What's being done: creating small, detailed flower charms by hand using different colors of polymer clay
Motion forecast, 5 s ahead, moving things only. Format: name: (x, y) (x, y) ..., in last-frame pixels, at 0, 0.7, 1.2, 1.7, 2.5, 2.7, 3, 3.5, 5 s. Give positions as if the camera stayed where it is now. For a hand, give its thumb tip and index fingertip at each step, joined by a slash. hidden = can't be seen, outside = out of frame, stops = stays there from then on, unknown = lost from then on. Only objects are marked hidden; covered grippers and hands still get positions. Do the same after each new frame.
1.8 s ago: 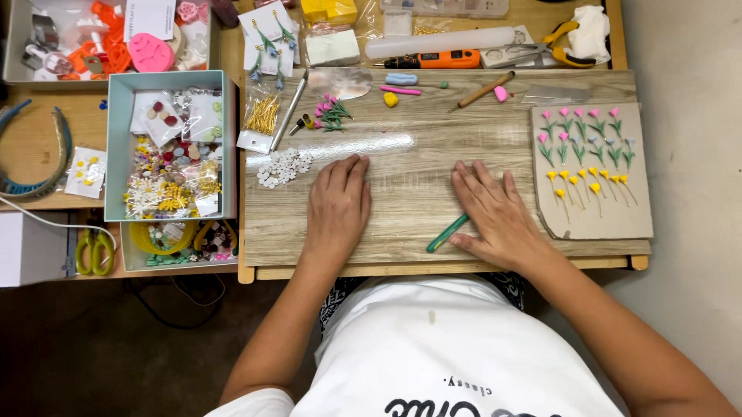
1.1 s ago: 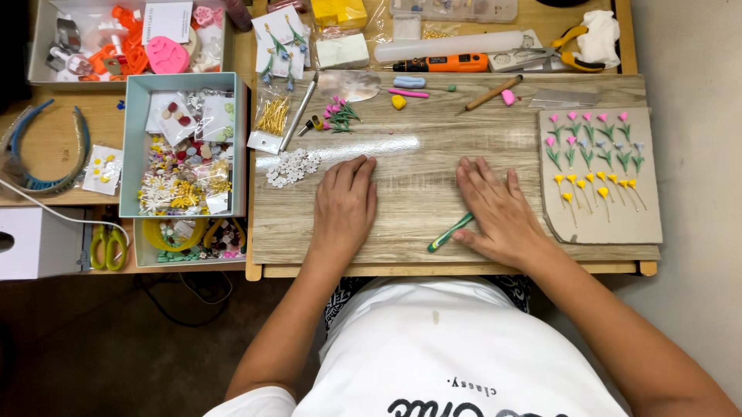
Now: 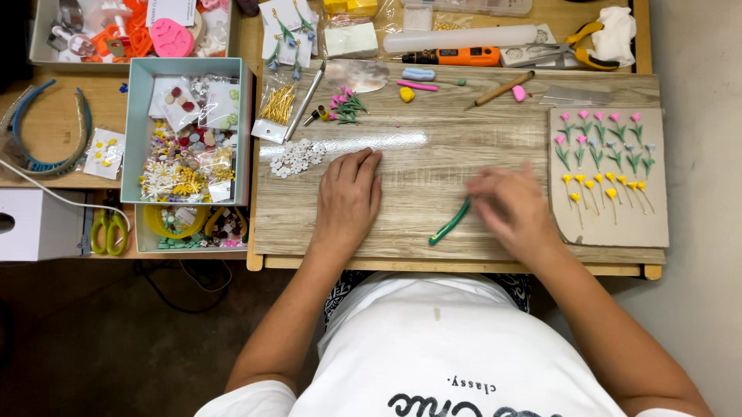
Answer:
large piece of green polymer clay: (452, 222) (437, 211) (443, 190) hidden hidden hidden hidden hidden hidden
right hand: (473, 195)/(475, 193) (436, 211)/(433, 190) (443, 221)/(425, 205) (379, 223)/(371, 161) (408, 259)/(408, 187) (413, 262)/(410, 192) (382, 220)/(384, 148) (376, 205)/(380, 136) (396, 221)/(400, 152)

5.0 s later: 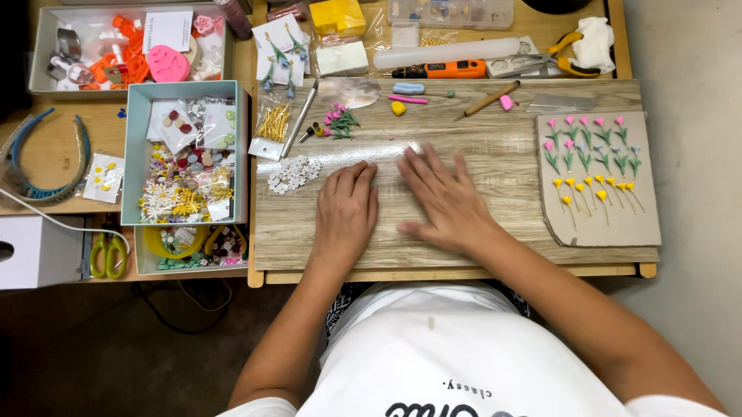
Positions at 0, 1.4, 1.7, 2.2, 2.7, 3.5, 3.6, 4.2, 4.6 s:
large piece of green polymer clay: hidden (464, 238) (436, 211) (450, 229) (465, 242) (481, 198) (468, 184) (468, 191) (480, 208)
right hand: (396, 232)/(397, 165) (437, 246)/(445, 179) (405, 187)/(421, 123) (430, 208)/(447, 144) (441, 259)/(439, 202) (397, 247)/(397, 177) (374, 221)/(377, 150) (380, 252)/(374, 177) (416, 299)/(395, 226)

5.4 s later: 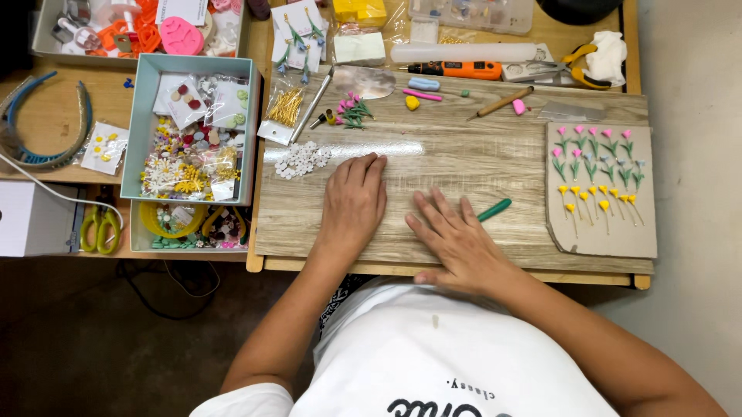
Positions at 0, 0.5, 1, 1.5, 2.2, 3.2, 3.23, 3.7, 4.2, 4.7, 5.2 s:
large piece of green polymer clay: (492, 211) (491, 207) (486, 177) (491, 178) (450, 220) (458, 227) (459, 230) (452, 225) (447, 237) (472, 224) (434, 242)
right hand: (413, 282)/(403, 216) (413, 272)/(411, 201) (396, 214)/(394, 145) (403, 227)/(397, 154) (423, 192)/(422, 126) (455, 237)/(454, 169) (456, 238)/(455, 171) (431, 196)/(433, 129) (451, 225)/(455, 158) (521, 198)/(517, 187) (446, 246)/(443, 239)

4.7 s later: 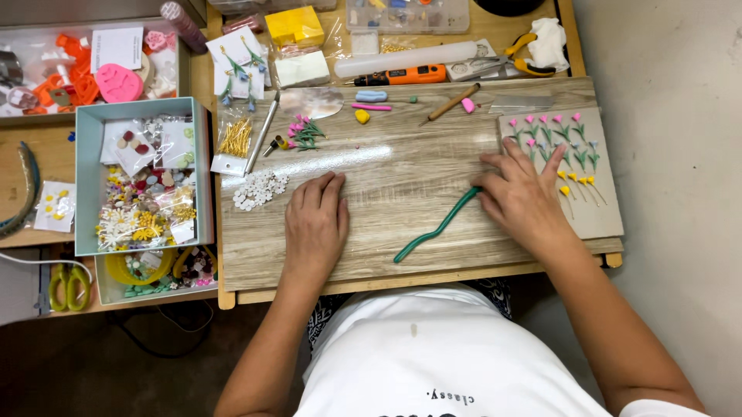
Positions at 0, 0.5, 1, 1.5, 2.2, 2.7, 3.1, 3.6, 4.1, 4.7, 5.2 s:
large piece of green polymer clay: (441, 228) (399, 256) (398, 245) (413, 217) (417, 201) (418, 197) hidden hidden hidden hidden hidden
right hand: (484, 196)/(479, 185) (411, 258)/(407, 251) (385, 252)/(383, 243) (418, 216)/(419, 206) (425, 199)/(406, 186) (418, 193)/(397, 182) (429, 189)/(449, 218) (403, 239)/(392, 204) (361, 248)/(353, 177) (345, 228)/(345, 162) (348, 228)/(348, 166)

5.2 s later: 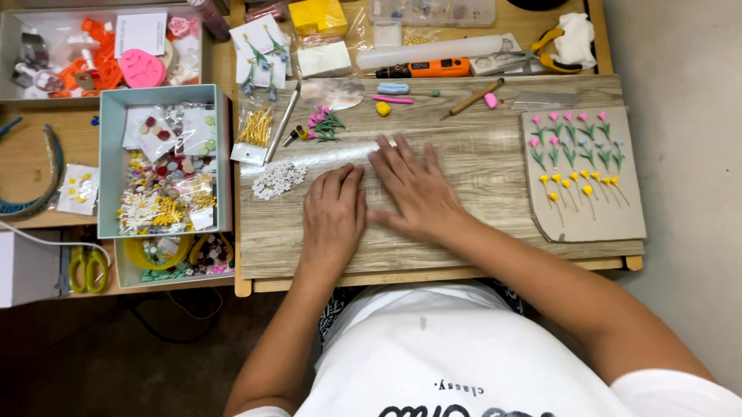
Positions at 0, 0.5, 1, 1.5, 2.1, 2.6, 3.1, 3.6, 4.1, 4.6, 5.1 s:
large piece of green polymer clay: hidden hidden hidden (442, 182) (446, 181) (433, 240) (434, 227) (410, 218) (415, 224) (438, 232) (413, 242)
right hand: (368, 220)/(369, 157) (414, 274)/(402, 215) (391, 256)/(378, 193) (351, 210)/(346, 145) (367, 237)/(349, 170) (422, 270)/(405, 204) (405, 232)/(400, 168) (382, 193)/(378, 133) (389, 203)/(389, 139) (418, 241)/(418, 183) (397, 235)/(395, 170)

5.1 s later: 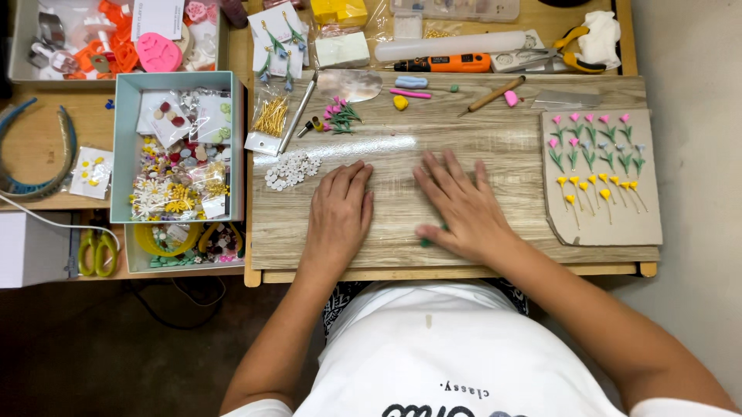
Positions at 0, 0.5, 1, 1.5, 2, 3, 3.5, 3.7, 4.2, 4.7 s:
large piece of green polymer clay: (427, 241) (459, 190) (476, 201) (469, 205) (467, 201) (441, 219) (449, 217) (450, 218) (442, 217) (446, 224)
left hand: (370, 194)/(371, 169) (370, 201)/(367, 174) (371, 196)/(372, 169) (373, 194)/(374, 169) (372, 194)/(372, 169) (444, 226)/(439, 223) (443, 215)/(447, 232) (442, 214)/(441, 233) (436, 208)/(425, 227) (440, 220)/(432, 234)
right hand: (411, 233)/(412, 167) (355, 242)/(348, 168) (430, 266)/(420, 253) (481, 188)/(488, 188) (485, 197)/(484, 192) (446, 227)/(450, 222) (458, 208)/(467, 225) (458, 210)/(466, 227) (466, 210)/(449, 231) (439, 228)/(456, 252)

